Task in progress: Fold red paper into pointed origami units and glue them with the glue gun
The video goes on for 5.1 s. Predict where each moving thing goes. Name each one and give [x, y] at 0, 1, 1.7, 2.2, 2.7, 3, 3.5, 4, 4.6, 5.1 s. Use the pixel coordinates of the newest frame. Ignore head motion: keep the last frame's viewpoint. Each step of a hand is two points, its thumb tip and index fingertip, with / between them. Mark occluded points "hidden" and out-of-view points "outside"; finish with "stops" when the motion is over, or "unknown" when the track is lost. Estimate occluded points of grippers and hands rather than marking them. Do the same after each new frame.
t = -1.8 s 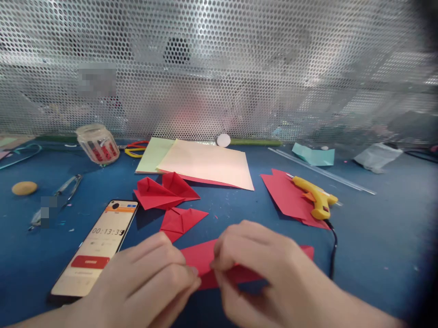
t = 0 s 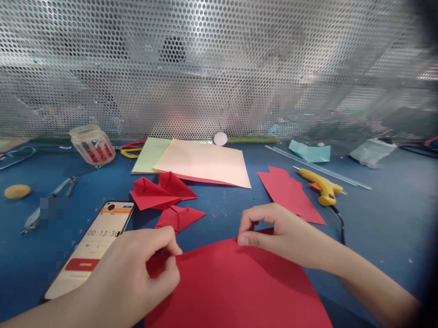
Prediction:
large red paper sheet: [233, 287] [249, 275] [222, 261] [223, 250] [238, 277] [238, 272] [226, 278] [217, 279] [218, 278] [218, 273]
left hand: [169, 255]/[169, 266] [203, 230]/[194, 229] [206, 254]/[173, 257] [210, 257]/[178, 262] [190, 227]/[174, 241] [175, 245]/[193, 231] outside/[204, 258] [187, 296]/[197, 244] [197, 259]/[202, 235] [199, 249]/[202, 228]
right hand: [229, 239]/[240, 251] [240, 218]/[253, 223] [207, 325]/[214, 323] [224, 326]/[194, 304] [252, 218]/[243, 239] [240, 211]/[233, 205] [255, 240]/[232, 227] [260, 241]/[242, 246] [262, 244]/[238, 245] [264, 243]/[238, 244]

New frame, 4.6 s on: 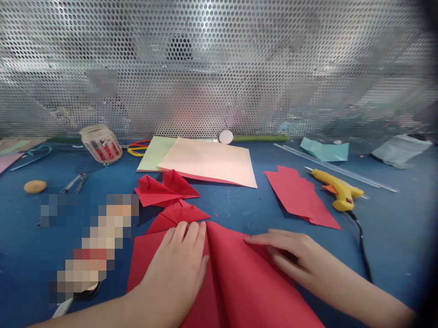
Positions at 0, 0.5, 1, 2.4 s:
large red paper sheet: [220, 278] [220, 273] [221, 271] [226, 270]
left hand: [199, 257]/[205, 234] [201, 248]/[205, 227] [201, 248]/[207, 228] [185, 282]/[214, 250]
right hand: [267, 246]/[241, 246] [270, 246]/[242, 245] [271, 245]/[241, 242] [279, 237]/[253, 236]

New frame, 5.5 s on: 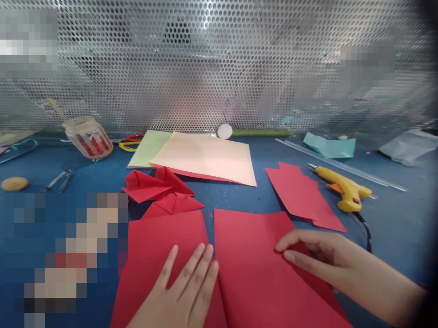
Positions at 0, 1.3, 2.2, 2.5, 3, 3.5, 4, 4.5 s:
large red paper sheet: [224, 272] [224, 267] [227, 266] [229, 265] [226, 265] [225, 257] [228, 257] [230, 257]
left hand: [194, 296]/[217, 263] [210, 303]/[214, 252] [192, 306]/[224, 262] [193, 312]/[228, 266] outside/[219, 242] [210, 288]/[220, 242] [201, 292]/[222, 255] [198, 308]/[231, 272]
right hand: [270, 248]/[275, 254] [276, 258]/[272, 253] [280, 256]/[273, 252] unknown

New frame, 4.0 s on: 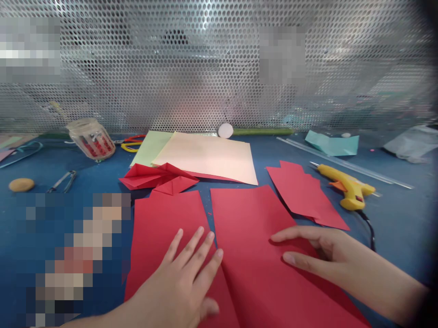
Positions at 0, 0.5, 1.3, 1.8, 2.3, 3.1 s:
large red paper sheet: [229, 255] [231, 256] [236, 257] [237, 258] [239, 259] [240, 260]
left hand: [203, 290]/[223, 254] [200, 305]/[233, 270] outside/[260, 320] outside [204, 325]/[242, 304] outside
right hand: [275, 250]/[268, 244] [279, 250]/[269, 243] [283, 249]/[273, 241] stops

